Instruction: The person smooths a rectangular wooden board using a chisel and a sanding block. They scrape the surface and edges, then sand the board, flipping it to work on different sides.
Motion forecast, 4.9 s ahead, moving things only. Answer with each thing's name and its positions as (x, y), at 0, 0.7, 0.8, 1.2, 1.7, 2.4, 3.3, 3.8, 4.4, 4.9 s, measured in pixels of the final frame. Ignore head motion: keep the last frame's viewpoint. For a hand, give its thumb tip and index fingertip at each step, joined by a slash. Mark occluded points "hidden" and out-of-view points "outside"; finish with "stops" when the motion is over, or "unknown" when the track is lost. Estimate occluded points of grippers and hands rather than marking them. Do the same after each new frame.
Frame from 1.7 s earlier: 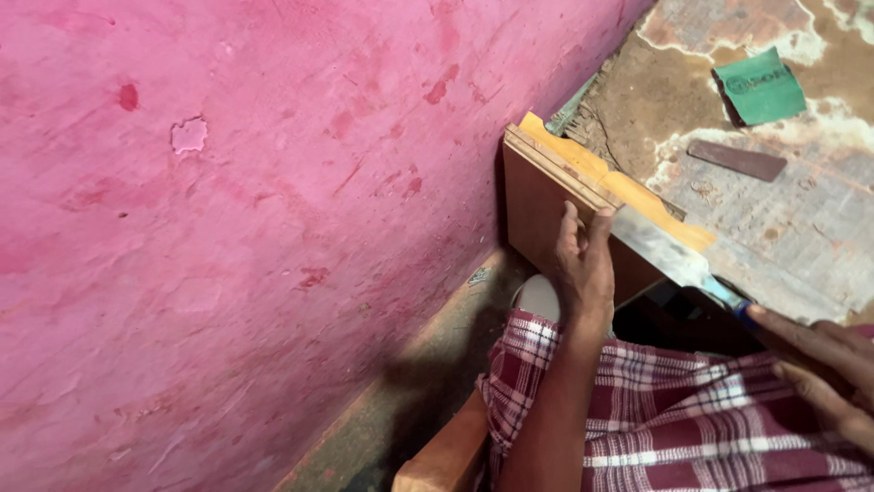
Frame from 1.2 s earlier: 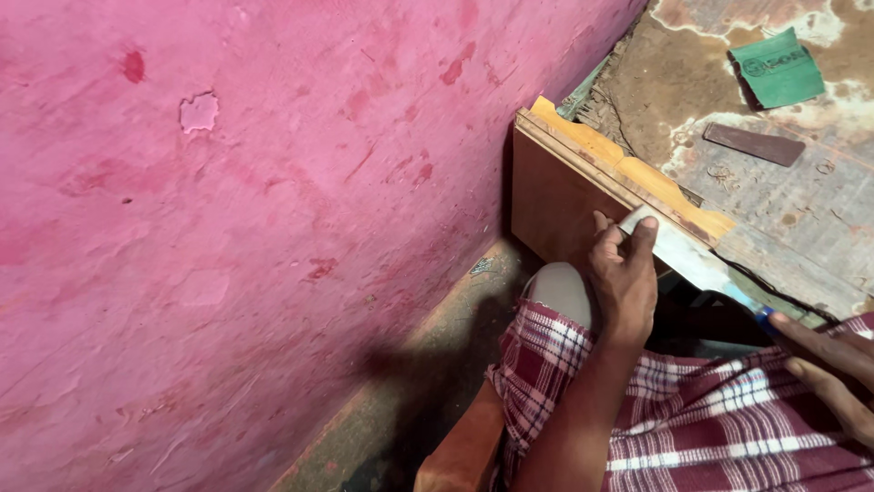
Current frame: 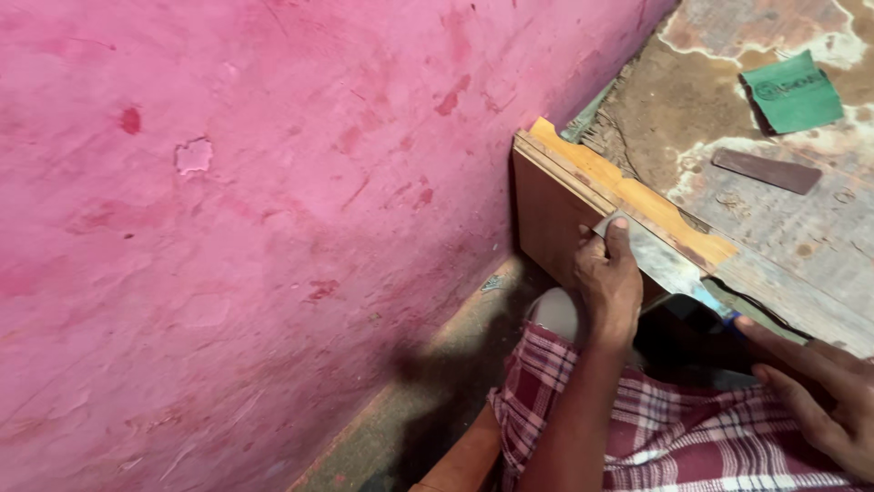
wide chisel with wooden handle and blue collar: (707, 298) (695, 282) (691, 288) (704, 291) (689, 284) (782, 282) (769, 289) (759, 293) (755, 291) (748, 274)
left hand: (615, 216)/(616, 225) (608, 217)/(603, 221) (606, 217)/(603, 221) (609, 212)/(611, 218) (606, 216)/(610, 225) (717, 260)/(637, 230) (765, 288)/(664, 240) (787, 284)/(655, 236) (764, 294)/(655, 242) (756, 280)/(654, 228)
right hand: (753, 366)/(743, 317) (750, 358)/(735, 311) (753, 359)/(735, 310) (756, 353)/(742, 304) (747, 351)/(730, 302) (835, 349)/(826, 296) (852, 367)/(838, 322) (841, 366)/(818, 314) (833, 375)/(802, 314) (811, 354)/(787, 296)

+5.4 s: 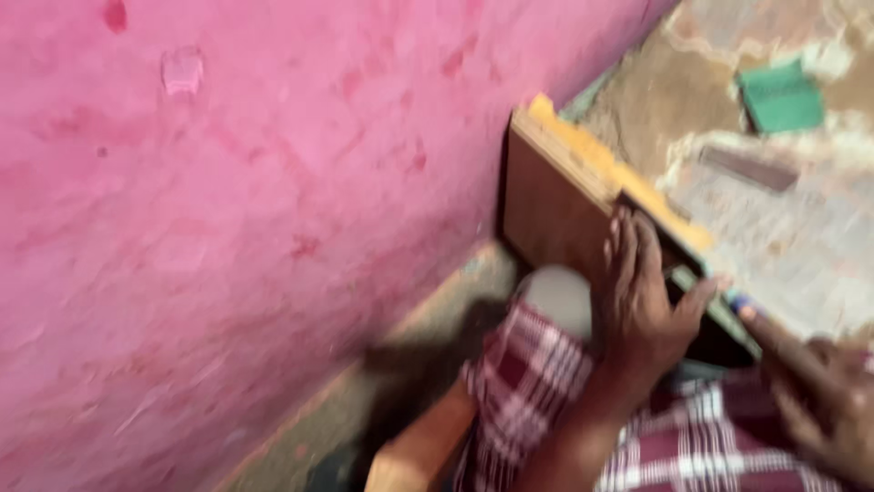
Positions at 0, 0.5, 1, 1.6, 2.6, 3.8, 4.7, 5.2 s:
wide chisel with wooden handle and blue collar: (718, 282) (705, 262) (718, 289) (702, 277) (717, 319) (689, 299) (685, 293) (698, 311)
left hand: (727, 280)/(637, 223) (710, 269)/(626, 217) (719, 276)/(632, 222) (711, 279)/(627, 223) (641, 249)/(613, 243) (616, 222)/(612, 246) (619, 226)/(620, 242) (624, 220)/(622, 219)
right hand: (770, 371)/(758, 315) (758, 358)/(740, 304) (763, 364)/(745, 307) (756, 366)/(739, 310) (768, 392)/(759, 338) (730, 371)/(720, 321) (735, 366)/(727, 321) (732, 360)/(724, 314)

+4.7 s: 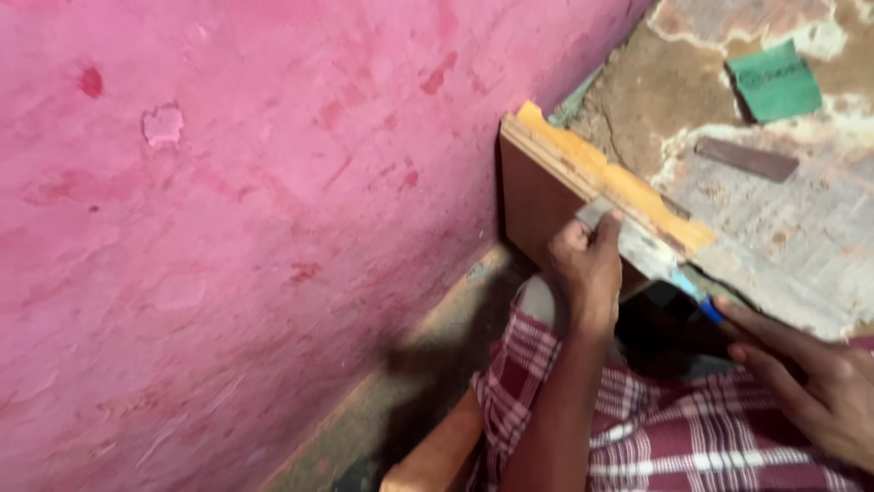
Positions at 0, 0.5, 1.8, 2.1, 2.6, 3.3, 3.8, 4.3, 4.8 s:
wide chisel with wooden handle and blue collar: (686, 286) (699, 304) (648, 243) (640, 227) (628, 210) (621, 210) (604, 182) (650, 188) (645, 193)
left hand: (615, 220)/(617, 236) (619, 214)/(618, 213) (585, 188)/(591, 206) (578, 175)/(587, 185) (564, 164)/(576, 166) (555, 156)/(563, 156) (548, 146)/(551, 150) (592, 145)/(567, 158) (630, 161)/(562, 155)
right hand: (740, 357)/(729, 311) (735, 353)/(726, 305) (686, 303)/(682, 251) (689, 290)/(680, 238) (677, 268)/(679, 224) (656, 252)/(665, 218) (658, 240)/(667, 201) (699, 249)/(708, 205) (688, 252)/(693, 212)

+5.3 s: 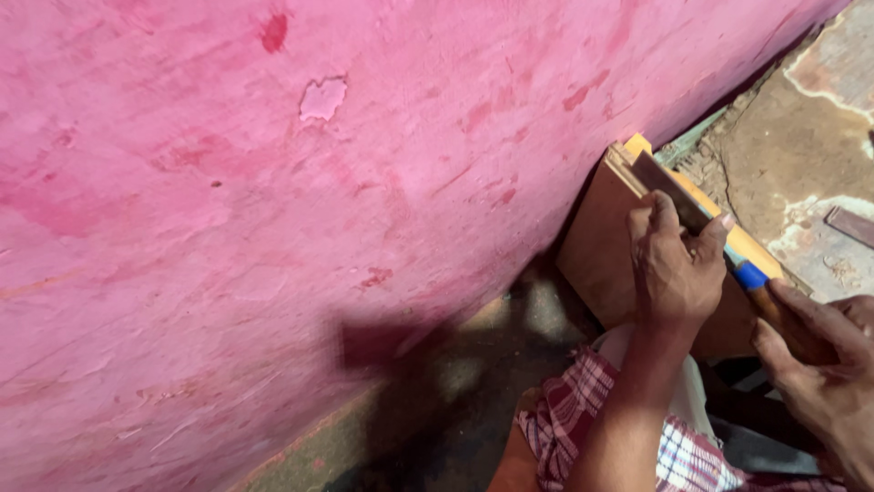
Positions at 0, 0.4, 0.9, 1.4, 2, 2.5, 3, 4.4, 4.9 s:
wide chisel with wooden handle and blue collar: (732, 256) (727, 249) (711, 234) (721, 250) (719, 257) (708, 262) (790, 329) outside (799, 491)
left hand: (731, 216)/(660, 196) (727, 211)/(663, 186) (708, 204)/(649, 180) (711, 204)/(653, 178) (714, 210)/(666, 184) (700, 213)/(645, 183) (712, 231)/(699, 237) (753, 384)/(753, 388) (747, 378)/(747, 379)
right hand: (758, 328)/(777, 292) (755, 323)/(776, 286) (747, 316)/(766, 281) (743, 314)/(763, 278) (739, 323)/(760, 284) (733, 318)/(753, 284) (834, 412)/(850, 371) outside outside

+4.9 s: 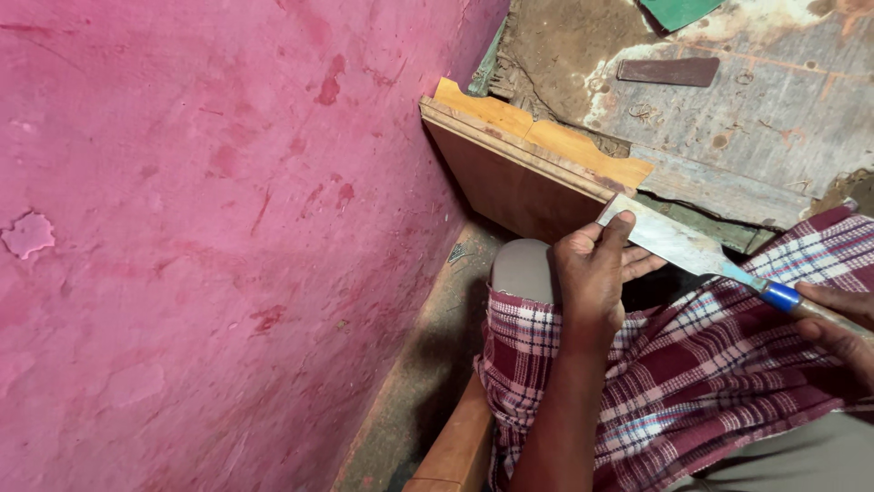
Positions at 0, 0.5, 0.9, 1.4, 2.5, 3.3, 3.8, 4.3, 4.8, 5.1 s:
wide chisel with wooden handle and blue collar: (742, 276) (680, 232) (735, 121) (484, 145) (497, 185) (695, 68) (811, 15) (778, 8) (777, 24) (779, 18)
rectangular wooden board with scalloped yellow trim: (530, 169) (530, 169) (530, 169) (530, 169) (530, 169) (530, 169) (523, 153) stops
left hand: (626, 213)/(636, 212) (573, 191)/(591, 200) (581, 146)/(610, 156) (535, 97)/(537, 91) (446, 180)/(469, 193) outside (495, 100)/(449, 105) (506, 118)/(433, 128) (507, 124)/(436, 127) (508, 126)/(437, 127)
right hand: (805, 319)/(801, 286) (755, 281)/(753, 240) outside (514, 94)/(505, 41) (640, 161)/(633, 151) (700, 118)/(665, 102) (787, 45)/(776, 52) (762, 41)/(767, 44) (759, 55)/(780, 59) (776, 48)/(783, 48)

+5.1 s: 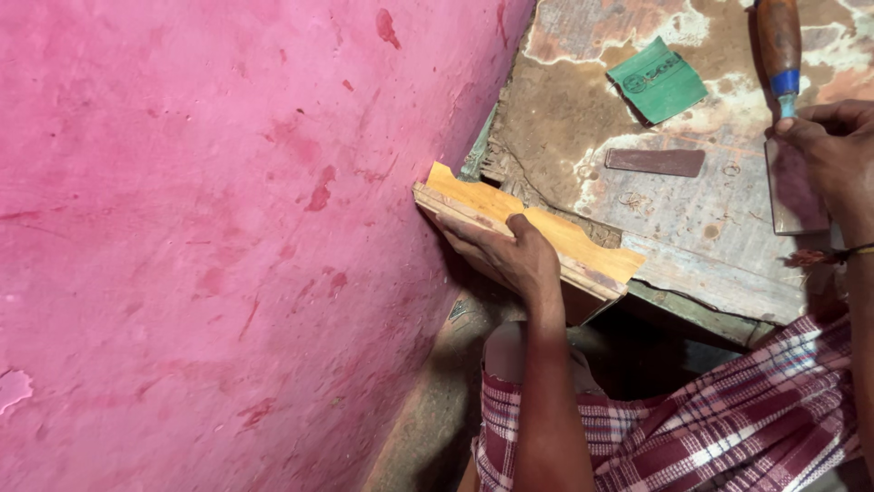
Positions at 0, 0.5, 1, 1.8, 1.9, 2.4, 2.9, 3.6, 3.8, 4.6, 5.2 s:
wide chisel with wooden handle and blue collar: (788, 109) (809, 99) (821, 92) (839, 88) stops
rectangular wooden board with scalloped yellow trim: (522, 246) (521, 247) (522, 247) (522, 247) (523, 249) (520, 248) (522, 243) (522, 245) (526, 242) (521, 273) (545, 281)
flat dark brown sanding block: (655, 161) (655, 161) (655, 161) (655, 161) (655, 161) (645, 159) (653, 145) (654, 114) stops
left hand: (508, 218)/(435, 219) (508, 219)/(435, 219) (508, 219)/(435, 219) (505, 218)/(434, 220) (506, 217)/(433, 220) (505, 217)/(431, 220) (505, 214)/(432, 216) (479, 212)/(431, 211) (443, 236)/(439, 210) (411, 228)/(425, 221) (464, 204)/(470, 231)
right hand: (786, 127)/(793, 126) (818, 119)/(827, 112) (841, 114)/(844, 101) (744, 138)/(745, 130) (675, 176)/(673, 164) (675, 159)/(671, 162) (663, 175)/(682, 159) (609, 196)/(609, 178) (550, 253)/(563, 198) (584, 334)/(586, 264) (591, 344)/(606, 304)

